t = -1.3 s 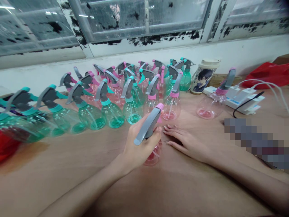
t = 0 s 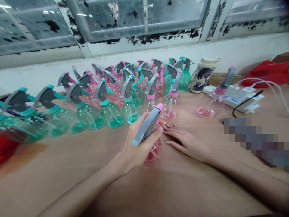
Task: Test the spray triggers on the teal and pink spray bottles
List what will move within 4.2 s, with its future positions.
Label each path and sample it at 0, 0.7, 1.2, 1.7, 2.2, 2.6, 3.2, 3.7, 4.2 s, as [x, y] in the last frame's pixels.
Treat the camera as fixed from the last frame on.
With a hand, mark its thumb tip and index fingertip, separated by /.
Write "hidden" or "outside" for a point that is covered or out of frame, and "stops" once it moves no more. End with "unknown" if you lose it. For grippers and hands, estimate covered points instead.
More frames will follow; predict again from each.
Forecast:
pink spray bottle with grey trigger: [151, 139] [151, 139] [150, 137] [181, 126] [193, 106] [188, 99] stops
pink spray bottle with grey trigger: [213, 99] [213, 99] [213, 99] [213, 99] [213, 99] [213, 99] [213, 99] [217, 99] [208, 133]
left hand: [162, 127]/[157, 128] [158, 128]/[154, 132] [161, 127]/[158, 127] [208, 127]/[195, 104] [182, 150]/[182, 133] [176, 151]/[179, 137] [177, 147]/[178, 134] [180, 155]/[182, 142] [186, 150]/[181, 133]
right hand: [168, 143]/[161, 132] [168, 143]/[162, 132] [167, 154]/[161, 134] [180, 150]/[179, 125] [193, 115]/[199, 102] [191, 104]/[195, 96] [221, 96]/[224, 94] [212, 96]/[215, 96] [200, 137]/[205, 127]

